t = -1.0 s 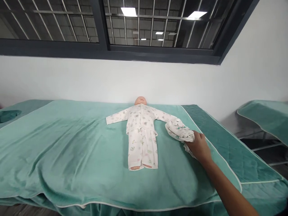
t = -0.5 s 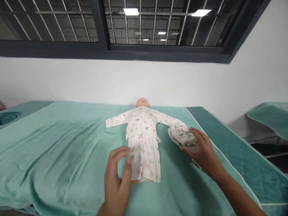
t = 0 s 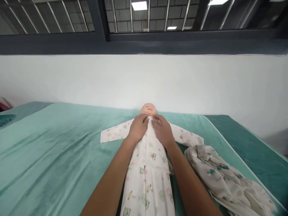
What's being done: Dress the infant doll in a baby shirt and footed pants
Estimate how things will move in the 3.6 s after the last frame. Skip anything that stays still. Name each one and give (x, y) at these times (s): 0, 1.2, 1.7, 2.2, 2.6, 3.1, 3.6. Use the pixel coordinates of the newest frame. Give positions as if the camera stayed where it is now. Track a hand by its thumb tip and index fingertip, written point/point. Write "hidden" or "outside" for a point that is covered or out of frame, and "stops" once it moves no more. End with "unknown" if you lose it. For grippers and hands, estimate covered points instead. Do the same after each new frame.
left hand: (148, 118)/(152, 117) (146, 121)/(151, 121) (144, 129)/(149, 127) (143, 131)/(152, 127) (142, 131)/(147, 132) (145, 139)/(147, 141) (146, 141)/(145, 143)
right hand: (154, 121)/(152, 117) (155, 123)/(153, 118) (155, 131)/(150, 129) (154, 131)/(148, 125) (155, 130)/(154, 127) (153, 139)/(150, 143) (152, 139)/(149, 142)

